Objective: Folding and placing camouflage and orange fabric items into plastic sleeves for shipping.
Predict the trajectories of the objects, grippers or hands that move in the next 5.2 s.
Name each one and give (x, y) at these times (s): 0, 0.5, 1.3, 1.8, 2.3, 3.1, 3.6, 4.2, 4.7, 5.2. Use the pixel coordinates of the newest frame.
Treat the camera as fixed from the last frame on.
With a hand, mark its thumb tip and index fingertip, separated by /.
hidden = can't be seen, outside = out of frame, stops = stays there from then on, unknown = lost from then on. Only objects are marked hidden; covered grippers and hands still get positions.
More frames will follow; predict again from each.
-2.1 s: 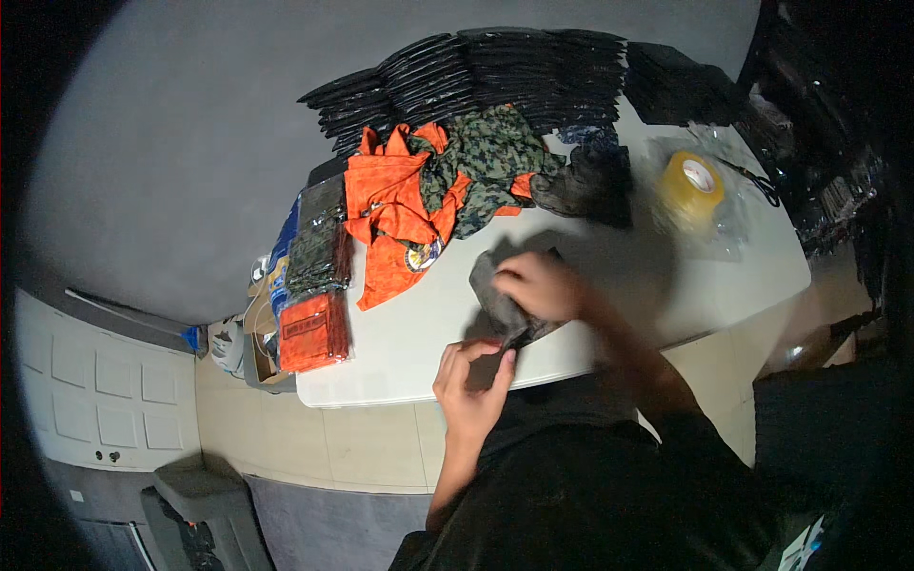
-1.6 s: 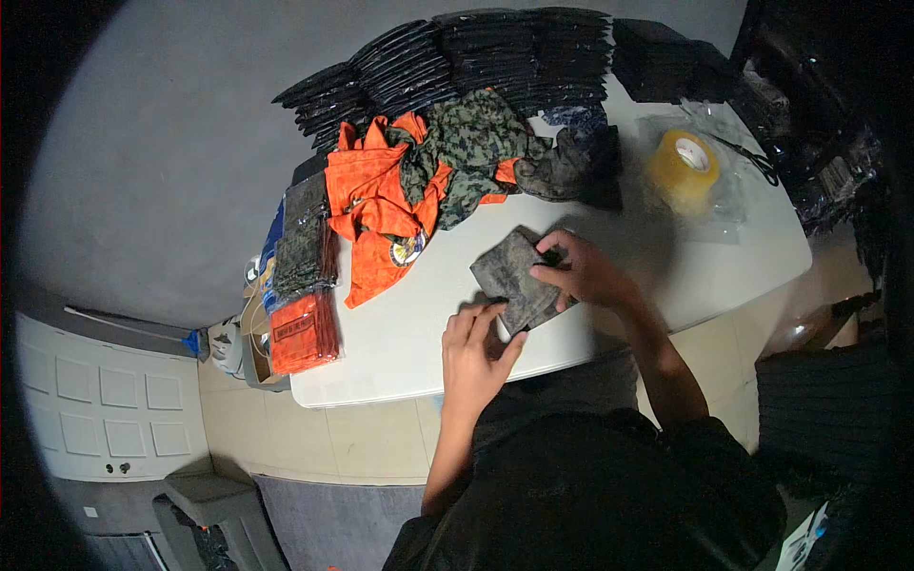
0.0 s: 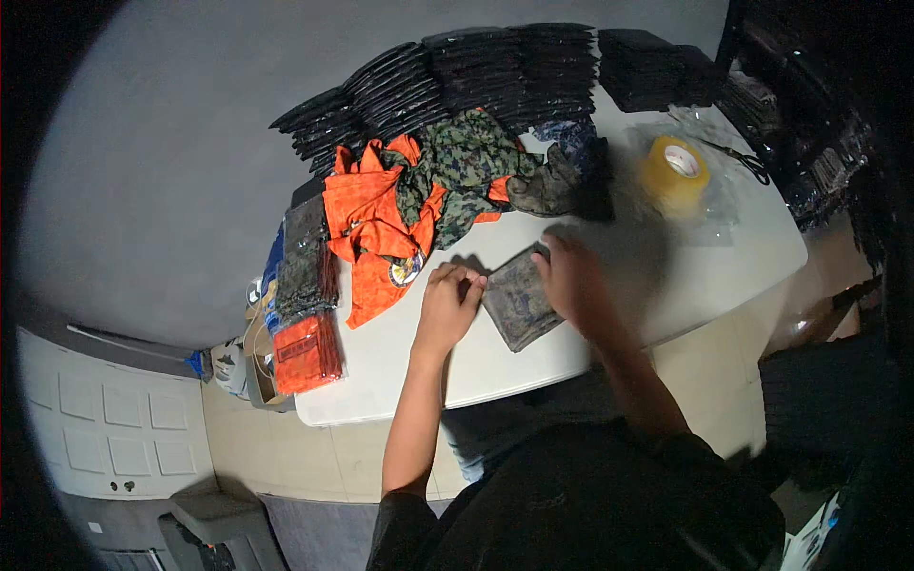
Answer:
camouflage ARMY cloth: (524, 297) (518, 301) (530, 298) (503, 295) (489, 304) (480, 295) (484, 290) stops
left hand: (482, 282)/(473, 281) (485, 283)/(482, 275) (513, 280)/(505, 258) (495, 339)/(498, 318) (491, 333)/(483, 318) (505, 348)/(505, 337) (453, 313)/(443, 313) (485, 410)/(484, 398) (507, 465)/(514, 448) (534, 467)/(553, 449)
right hand: (536, 256)/(545, 244) (499, 325)/(515, 267) (528, 275)/(523, 249) (541, 318)/(522, 301) (495, 312)/(496, 293) (522, 292)/(540, 284) (508, 275)/(533, 276) (506, 271)/(527, 273) (520, 248)/(545, 253) (653, 148)/(660, 151)

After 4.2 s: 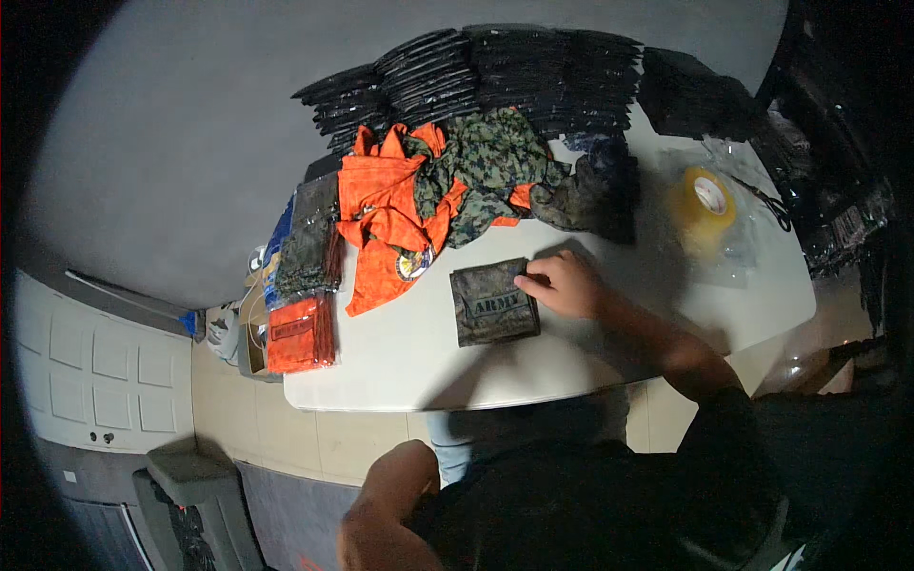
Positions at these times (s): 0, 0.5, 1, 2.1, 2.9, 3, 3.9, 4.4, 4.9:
yellowish packing tape roll: (704, 204) (704, 204) (701, 202) (737, 162) (693, 201) stops
clear plastic sleeve: hidden hidden hidden (671, 204) (506, 274) (505, 273) (511, 302) (503, 287) (500, 257)
left hand: (478, 427)/(478, 415) (491, 484)/(501, 468) (518, 489)/(539, 474) (671, 165)/(649, 159) (487, 259)/(491, 250) (486, 257)/(489, 250) (488, 283)/(493, 261) (482, 272)/(484, 256) (450, 241)/(455, 253)
right hand: (516, 282)/(537, 287) (534, 261)/(558, 269) (681, 177)/(688, 181) (725, 167)/(745, 164) (689, 222)/(697, 198) (672, 193)/(685, 171) (521, 239)/(524, 243) (523, 234)/(526, 229) (540, 210)/(546, 209)

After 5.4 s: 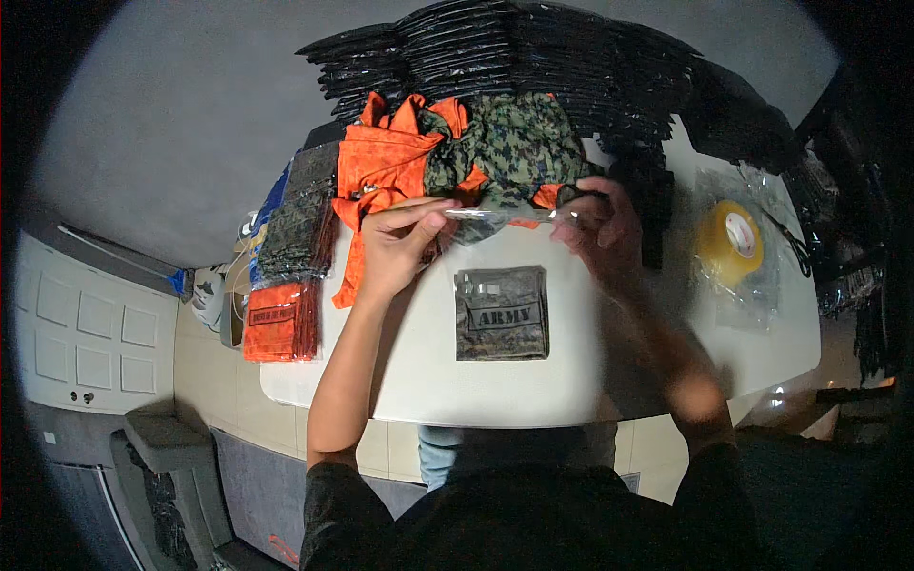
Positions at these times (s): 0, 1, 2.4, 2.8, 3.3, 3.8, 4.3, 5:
clear plastic sleeve: (511, 228) (526, 232) (528, 315) (529, 321) (528, 322) (523, 328) (484, 338) (514, 339)
left hand: (444, 216)/(448, 206) (438, 210)/(443, 197) (501, 264)/(505, 248) (501, 273)/(511, 252) (484, 248)/(497, 259) (496, 278)/(496, 256) (499, 277)/(506, 252) (478, 278)/(508, 239)
right hand: (561, 224)/(575, 203) (557, 255)/(567, 250) (526, 269)/(531, 260) (526, 271)/(528, 265) (527, 268)/(528, 263) (519, 273)/(508, 275) (508, 282)/(507, 282) (520, 267)/(519, 269)

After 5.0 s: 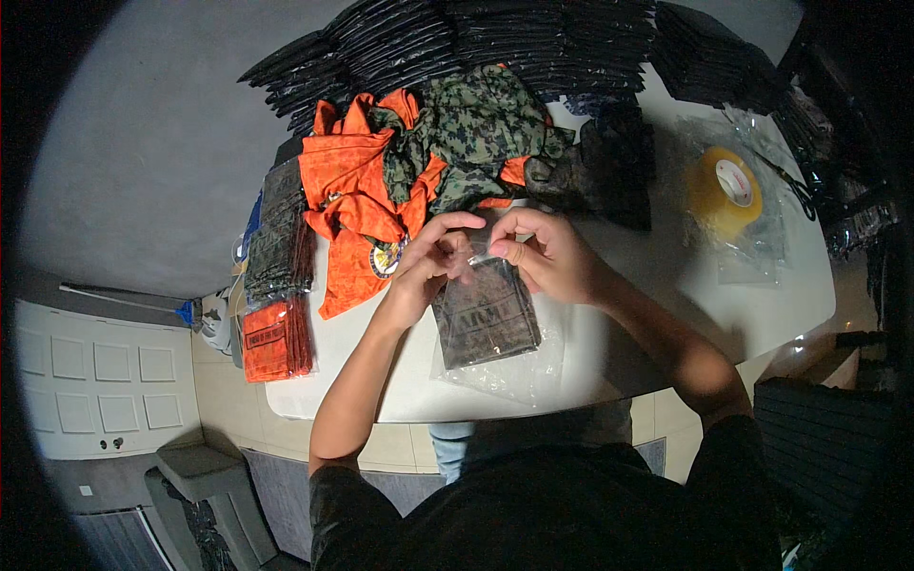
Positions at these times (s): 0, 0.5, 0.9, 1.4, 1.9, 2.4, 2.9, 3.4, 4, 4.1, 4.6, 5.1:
clear plastic sleeve: (497, 325) (522, 287) (532, 254) (541, 226) (497, 189) (489, 169) (472, 177) (487, 183) (479, 203) (480, 202) (474, 211) (467, 223)
left hand: (449, 268)/(477, 222) (486, 267)/(439, 219) (484, 271)/(454, 252) (472, 269)/(458, 250) (427, 233)/(415, 234) (423, 221)/(412, 220) (382, 196)/(394, 199) (417, 217)/(409, 214) (442, 223)/(414, 221) (439, 219)/(416, 221) (399, 199)/(405, 211) (406, 205)/(393, 203)
right hand: (492, 250)/(493, 252) (496, 239)/(495, 254) (507, 238)/(491, 269) (500, 235)/(482, 272) (579, 143)/(527, 153) (503, 229)/(488, 216) (507, 222)/(489, 211) (527, 182)/(519, 173) (513, 216)/(496, 204) (516, 215)/(499, 203) (521, 203)/(508, 192) (509, 223)/(493, 210)

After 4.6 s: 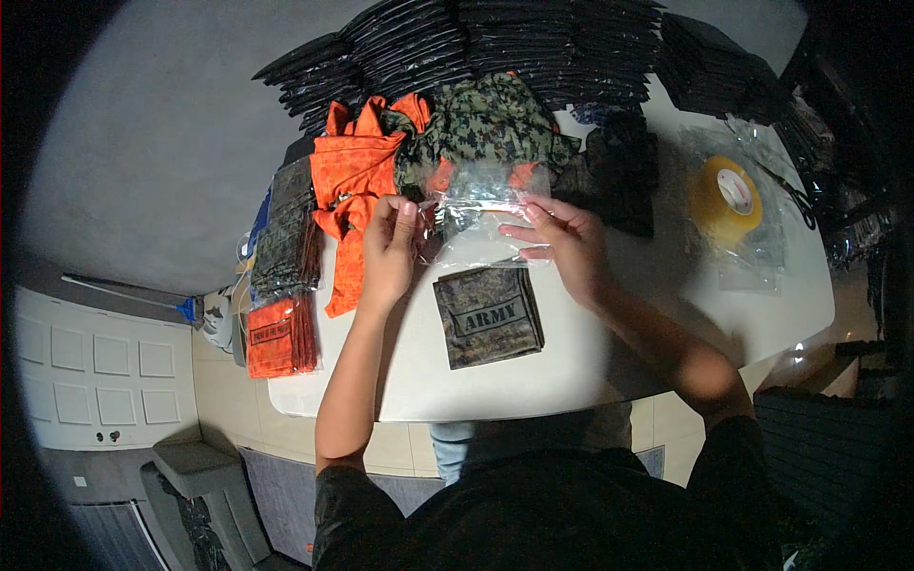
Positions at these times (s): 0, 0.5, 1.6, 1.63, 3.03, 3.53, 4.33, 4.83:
camouflage ARMY cloth: (488, 314) (488, 314) (488, 314) (488, 314) (596, 304) (607, 302) stops
clear plastic sleeve: (483, 214) (476, 225) (462, 257) (460, 259) (417, 255) (445, 324) (440, 331) (425, 341)
left hand: (409, 200)/(415, 212) (417, 206)/(403, 204) (402, 203)/(405, 213) (398, 202)/(402, 212) (380, 279)/(375, 284) (441, 383)/(438, 381) (442, 395)/(443, 393) (459, 403)/(457, 397)
right hand: (529, 207)/(516, 197) (517, 227)/(501, 214) (518, 217)/(502, 223) (517, 217)/(501, 222) (564, 336)/(559, 260) (458, 369)/(424, 321) (458, 337)/(428, 298) (495, 328)/(482, 271)

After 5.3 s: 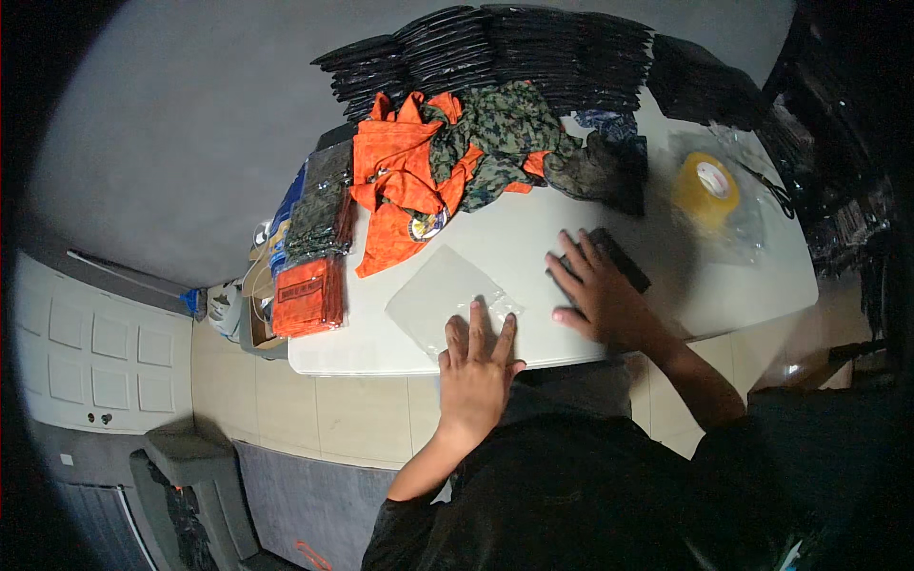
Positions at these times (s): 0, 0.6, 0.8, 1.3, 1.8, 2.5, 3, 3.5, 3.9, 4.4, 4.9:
camouflage ARMY cloth: (607, 274) (588, 308) (577, 314) (581, 312) (602, 314) (595, 293) (606, 294) (609, 293) (604, 297) (584, 316) (589, 309)
left hand: (521, 364)/(512, 319) (524, 362)/(507, 311) (544, 376)/(538, 332) (552, 387)/(563, 342) (598, 411)/(613, 381) (542, 323)/(542, 293) (576, 350)/(578, 327) (586, 355)/(588, 322) (578, 373)/(585, 340) (557, 365)/(565, 348) (562, 317)/(561, 303)
right hand: (557, 320)/(554, 262) (552, 322)/(571, 267) (558, 328)/(559, 272) (597, 372)/(593, 331) (628, 316)/(632, 277) (556, 300)/(573, 257) (579, 333)/(572, 280) (588, 328)/(587, 275) (600, 366)/(597, 326) (612, 372)/(597, 348) (609, 334)/(604, 311)

